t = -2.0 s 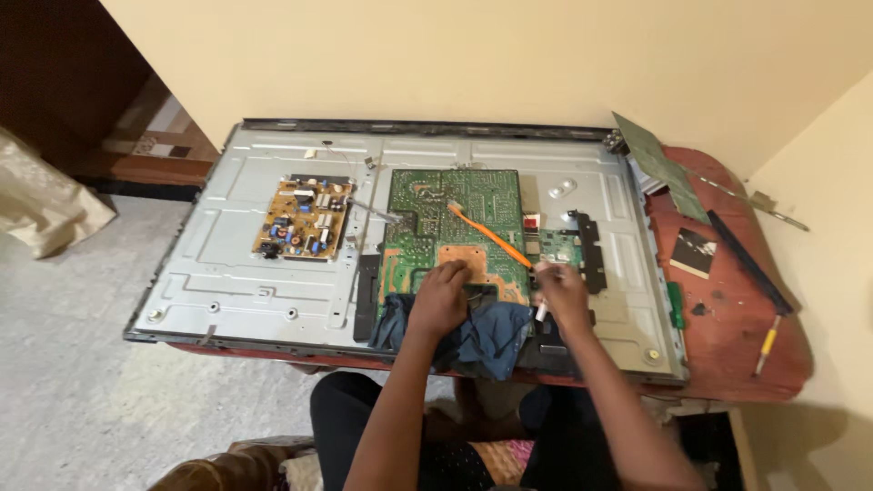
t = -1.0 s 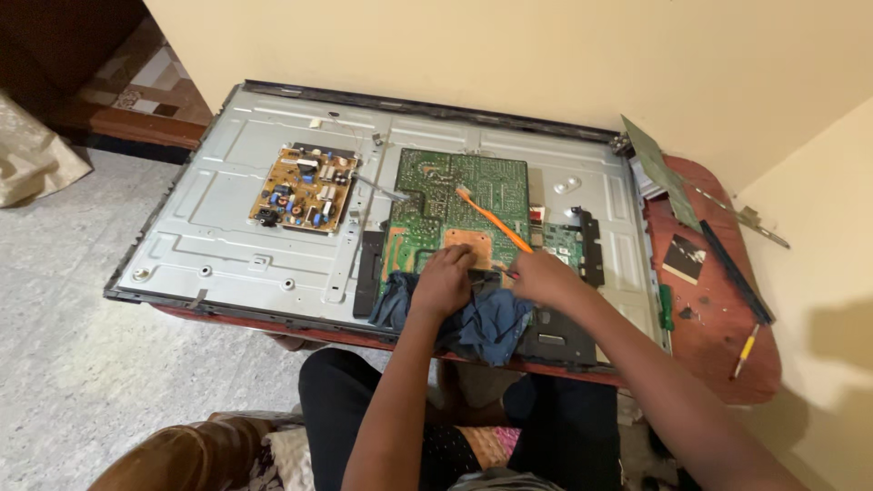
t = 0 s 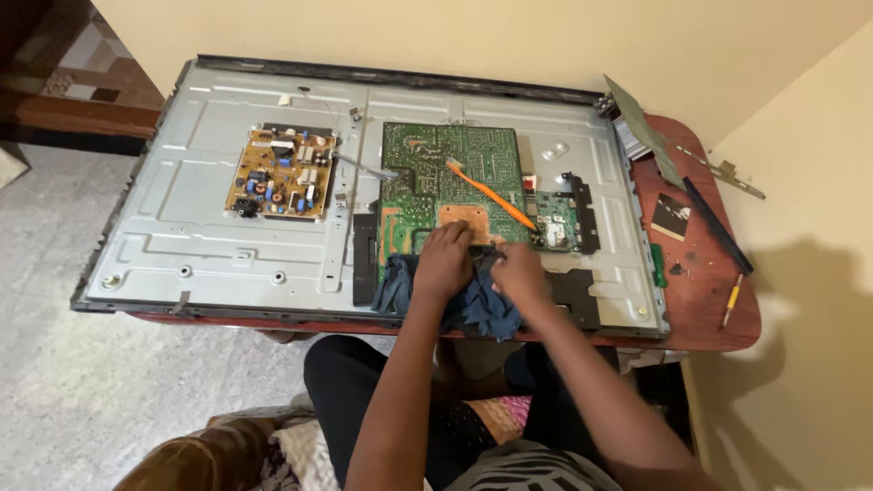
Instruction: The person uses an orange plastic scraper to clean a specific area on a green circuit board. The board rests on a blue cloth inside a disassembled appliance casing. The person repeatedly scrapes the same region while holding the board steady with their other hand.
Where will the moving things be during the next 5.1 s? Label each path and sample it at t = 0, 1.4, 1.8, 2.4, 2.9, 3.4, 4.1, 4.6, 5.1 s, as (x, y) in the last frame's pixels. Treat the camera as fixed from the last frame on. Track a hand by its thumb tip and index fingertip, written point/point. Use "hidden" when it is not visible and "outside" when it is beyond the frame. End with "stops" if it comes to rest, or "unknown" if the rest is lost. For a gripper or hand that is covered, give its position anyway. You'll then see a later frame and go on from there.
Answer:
thin metal hand tool: (491, 250) hidden hidden hidden hidden hidden hidden (533, 277) (517, 256)
right hand: (502, 264)/(496, 247) (477, 261)/(470, 273) (472, 265)/(482, 267) (478, 271)/(485, 272) (484, 268)/(490, 272) (477, 267)/(482, 270) (480, 272)/(486, 273) (525, 254)/(515, 262) (524, 267)/(515, 251)

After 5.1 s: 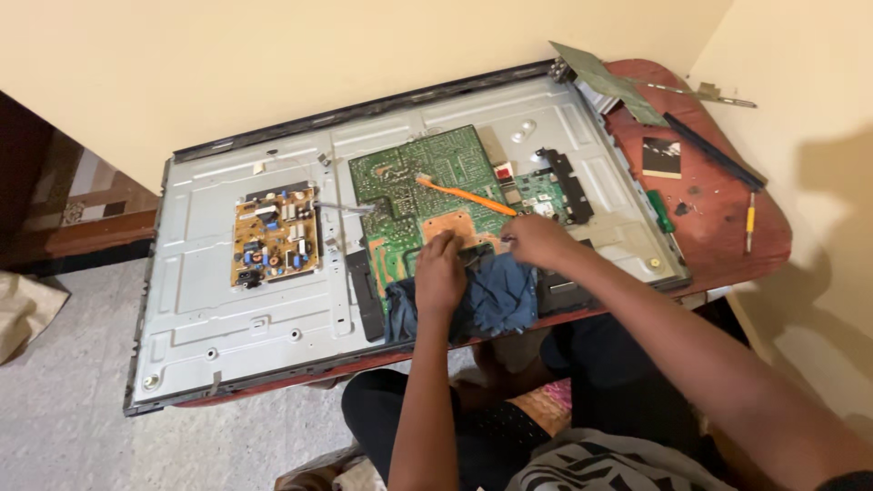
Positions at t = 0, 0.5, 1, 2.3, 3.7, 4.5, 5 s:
thin metal hand tool: (505, 240) hidden hidden (483, 231) (519, 235) stops
left hand: (454, 259)/(457, 239) (454, 256)/(457, 238) (456, 257)/(458, 238) (450, 255)/(456, 235) (478, 245)/(473, 237) (458, 241)/(451, 232) (479, 242)/(475, 239)
right hand: (514, 248)/(501, 236) (514, 235)/(496, 231) (487, 220)/(484, 216) (501, 231)/(492, 224) (518, 228)/(509, 243) (522, 230)/(510, 249) (527, 229)/(512, 247)

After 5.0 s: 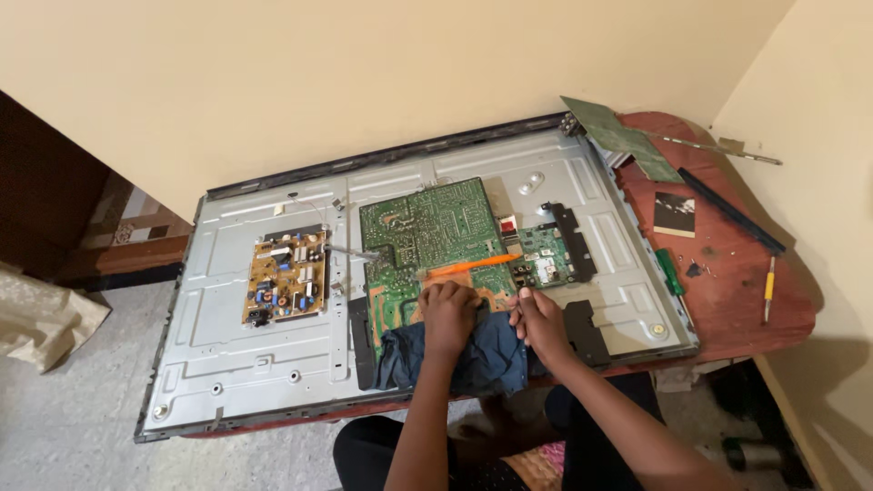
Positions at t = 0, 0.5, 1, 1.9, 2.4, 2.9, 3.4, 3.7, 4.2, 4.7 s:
thin metal hand tool: (524, 297) (524, 301) (525, 299) (505, 299) (483, 299) (485, 291) (477, 293) (477, 291) (486, 288) (481, 302)
left hand: (478, 301)/(473, 298) (472, 297)/(468, 293) (471, 289)/(459, 297) (463, 301)/(461, 294) stops
right hand: (526, 291)/(511, 306) (527, 292)/(513, 307) (529, 291)/(515, 309) (505, 301)/(502, 303) (495, 301)/(486, 295) (497, 296)/(489, 293) (488, 298)/(483, 294) (493, 295)/(486, 293) (500, 292)/(482, 285) (500, 311)/(481, 304)

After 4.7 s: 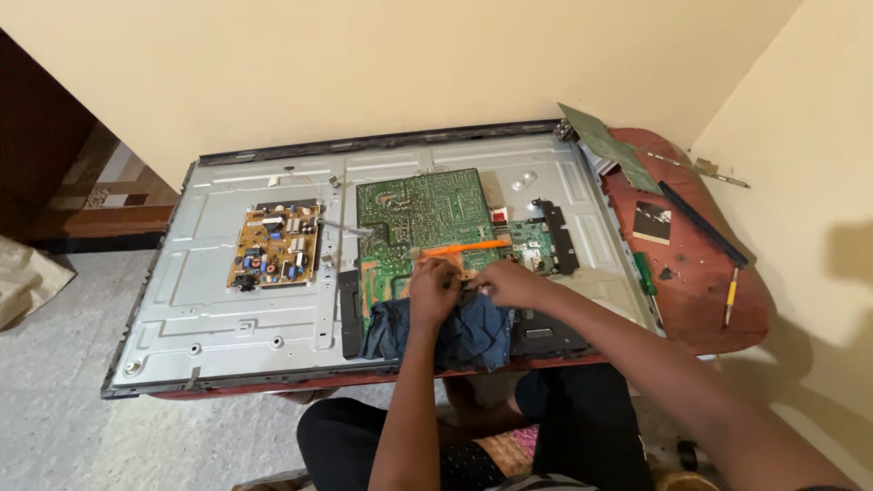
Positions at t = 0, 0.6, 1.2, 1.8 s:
thin metal hand tool: (475, 285) (490, 257) (468, 254) (466, 261)
right hand: (492, 295)/(474, 288) (486, 246)/(492, 245) (460, 248)/(461, 245) (460, 256)/(461, 255)

